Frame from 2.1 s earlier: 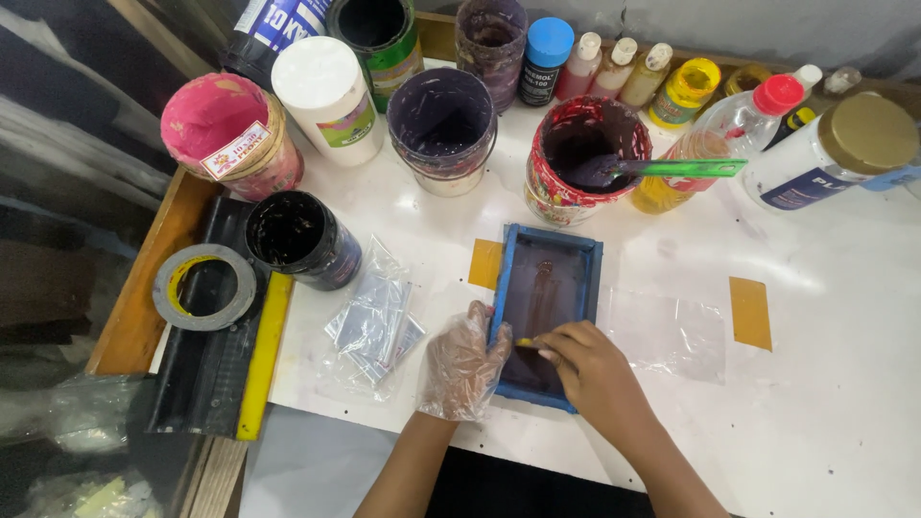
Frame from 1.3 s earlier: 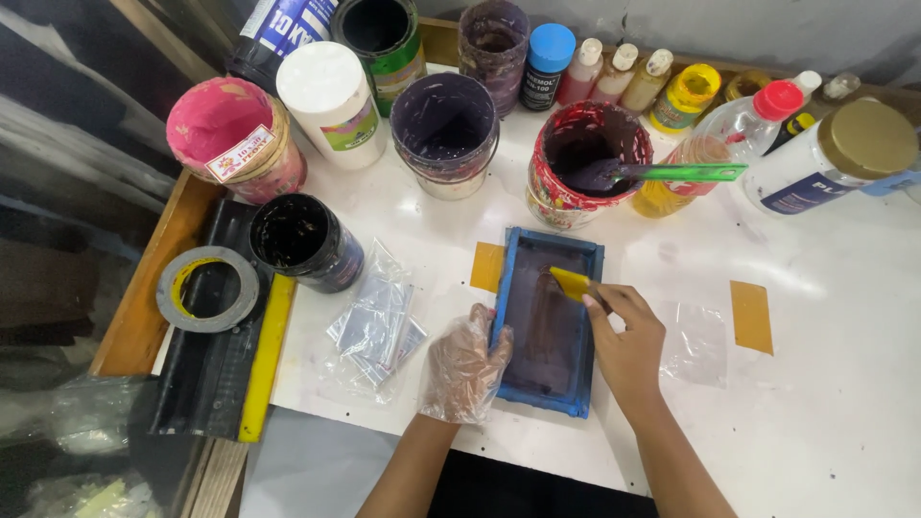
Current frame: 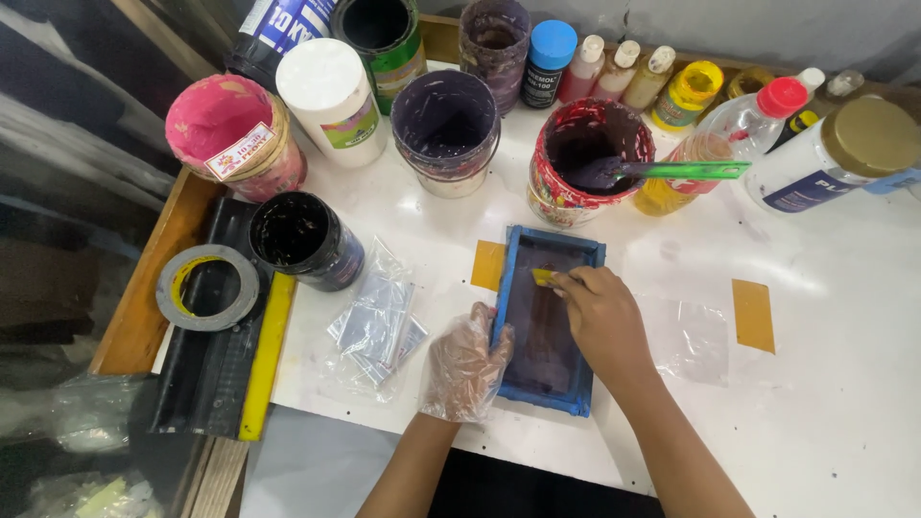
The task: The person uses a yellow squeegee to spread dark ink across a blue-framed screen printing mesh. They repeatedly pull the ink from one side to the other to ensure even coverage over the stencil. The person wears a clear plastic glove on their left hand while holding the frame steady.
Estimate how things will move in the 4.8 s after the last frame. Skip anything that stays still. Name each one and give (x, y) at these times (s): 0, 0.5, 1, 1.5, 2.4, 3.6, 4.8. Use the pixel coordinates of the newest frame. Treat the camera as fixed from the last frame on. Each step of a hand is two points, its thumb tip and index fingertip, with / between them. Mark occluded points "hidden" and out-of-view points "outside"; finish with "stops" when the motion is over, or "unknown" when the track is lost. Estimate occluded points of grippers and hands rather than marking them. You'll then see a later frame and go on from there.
yellow squeegee: (548, 278) (554, 262) (561, 263) (608, 284) (592, 290) (636, 282) (649, 282)
left hand: (512, 326)/(495, 319) (510, 325)/(494, 318) (511, 328)/(493, 319) (512, 331)/(491, 320) (510, 328)/(494, 318) (501, 327)/(483, 329) (483, 326)/(470, 323)
right hand: (565, 288)/(558, 282) (572, 270)/(567, 264) (575, 274)/(576, 267) (623, 299)/(628, 277) (607, 303)/(610, 280) (654, 294)/(656, 274) (674, 296)/(666, 275)

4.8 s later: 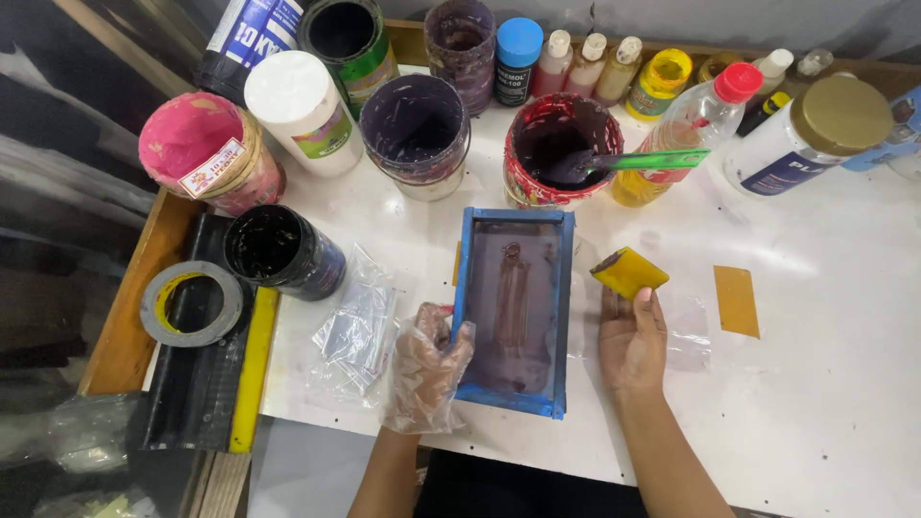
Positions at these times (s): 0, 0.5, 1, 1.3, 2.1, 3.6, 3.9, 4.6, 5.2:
yellow squeegee: (629, 273) (656, 274) (668, 296) (687, 308) (756, 330) (665, 290) (661, 291) stops
blue screen printing frame: (512, 312) (531, 316) (569, 331) (589, 343) (641, 356) (590, 329) stops
left hand: (465, 326)/(453, 325) (481, 333)/(469, 331) (518, 339)/(507, 337) (542, 352)/(528, 342) (592, 383)/(581, 354) (548, 372)/(537, 327) stops
right hand: (653, 286)/(645, 265) (681, 289)/(668, 261) (689, 317)/(676, 284) (708, 327)/(694, 291) (772, 352)/(749, 311) (684, 305)/(676, 286) (679, 306)/(675, 284) (674, 307)/(672, 288) (673, 303)/(665, 289)

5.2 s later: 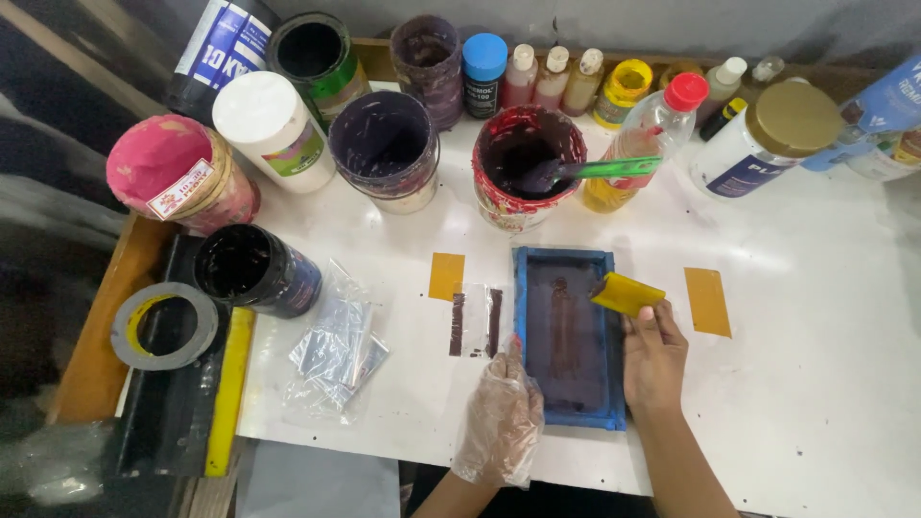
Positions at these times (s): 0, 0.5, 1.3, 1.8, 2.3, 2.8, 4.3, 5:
yellow squeegee: (627, 295) (578, 294) (565, 299) (564, 314) (566, 340) (565, 356) (560, 303) (559, 307)
right hand: (646, 308)/(638, 295) (600, 310)/(596, 296) (585, 310)/(570, 295) (586, 327)/(572, 315) (589, 358)/(573, 342) (589, 377)/(575, 358) (579, 314)/(568, 300) (578, 318)/(568, 305)

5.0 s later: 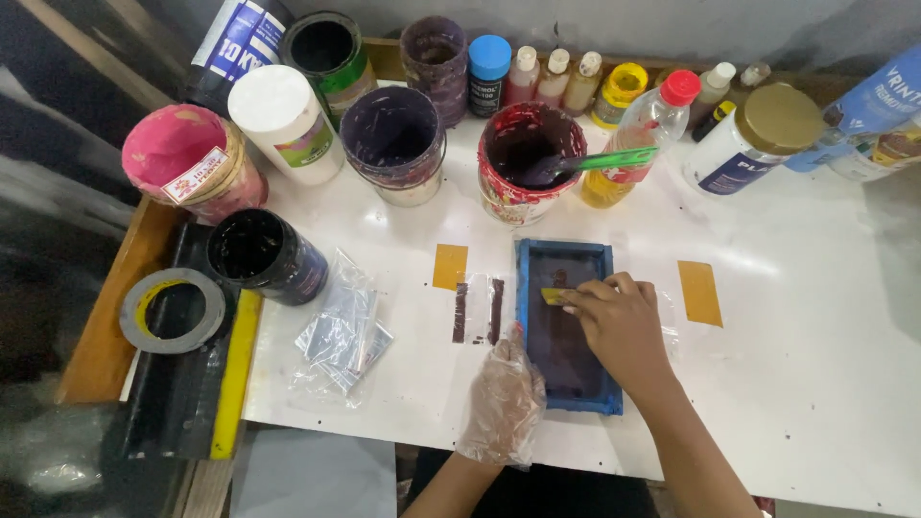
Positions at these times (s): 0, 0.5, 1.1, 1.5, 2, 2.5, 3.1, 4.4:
yellow squeegee: (557, 296) (560, 291) (560, 297) (559, 316) (559, 339) (564, 336) (560, 313) (578, 305)
right hand: (575, 307)/(565, 295) (581, 302)/(568, 289) (578, 309)/(569, 297) (584, 328)/(568, 316) (581, 351)/(569, 339) (582, 342)/(572, 332) (582, 325)/(568, 311) (586, 307)/(592, 294)

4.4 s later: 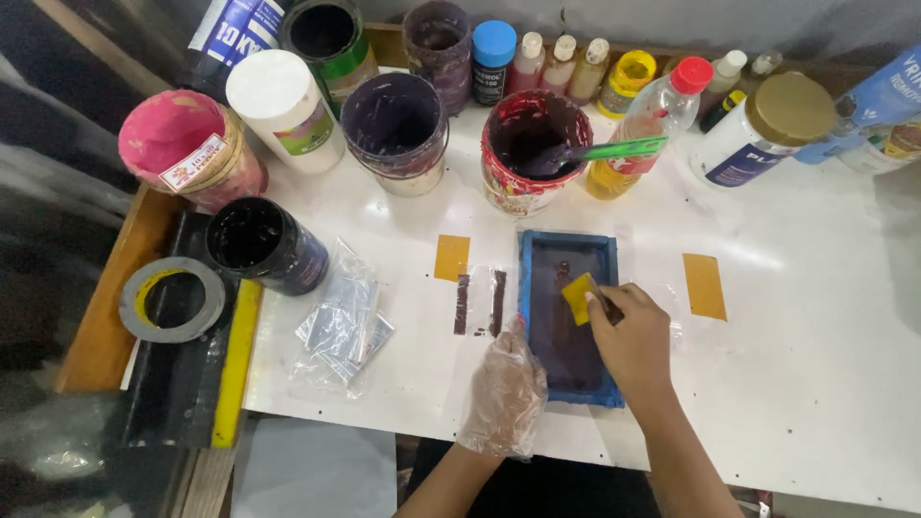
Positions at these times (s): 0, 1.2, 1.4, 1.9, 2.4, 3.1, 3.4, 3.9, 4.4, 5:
yellow squeegee: (581, 298) (632, 297) (636, 293) (643, 291) (644, 292) (656, 290) (663, 286) (657, 288) (671, 284) (682, 282)
right hand: (590, 300)/(596, 287) (652, 301)/(649, 292) (655, 298)/(654, 284) (666, 299)/(657, 284) (666, 299)/(655, 283) (679, 296)/(664, 275) (686, 296)/(670, 274) (683, 299)/(667, 275) (696, 297)/(674, 269) (706, 297)/(689, 265)

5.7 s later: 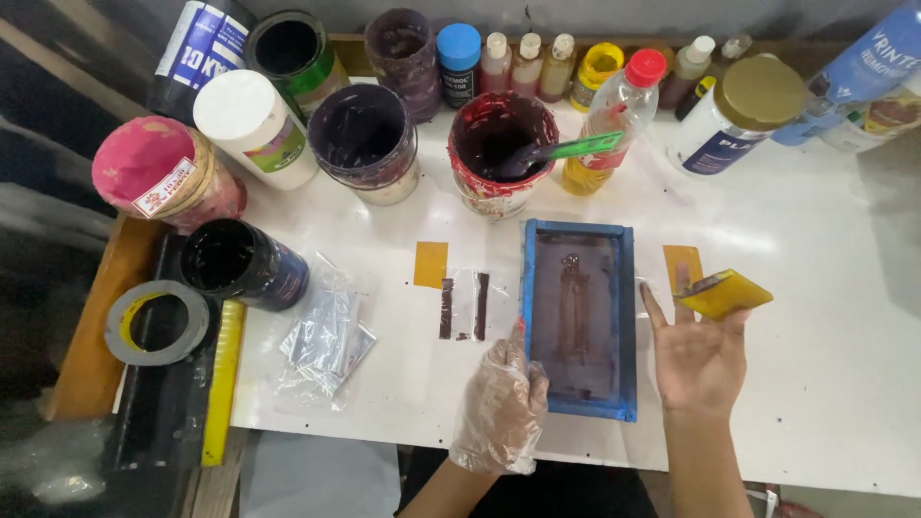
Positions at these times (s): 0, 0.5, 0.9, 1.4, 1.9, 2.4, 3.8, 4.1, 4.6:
yellow squeegee: (724, 294) (775, 349) (833, 346) (827, 328) (724, 293) (708, 292) (689, 291) (683, 289) (666, 291)
blue screen printing frame: (578, 318) (645, 359) (681, 353) (680, 339) (626, 322) stops
left hand: (535, 369)/(519, 317) (604, 403)/(582, 351) (615, 398)/(623, 355) (629, 392)/(623, 342) (589, 368)/(565, 323) (585, 366)/(561, 321) (581, 370)/(557, 324) (592, 359)/(566, 314) (636, 393)/(572, 314)
right hand: (748, 310)/(734, 287) (801, 367)/(776, 335) (856, 365)/(824, 333) (848, 343)/(816, 314) (748, 306)/(724, 275) (738, 301)/(713, 277) (715, 296)/(698, 281) (708, 295)/(694, 275) (687, 297)/(685, 282)

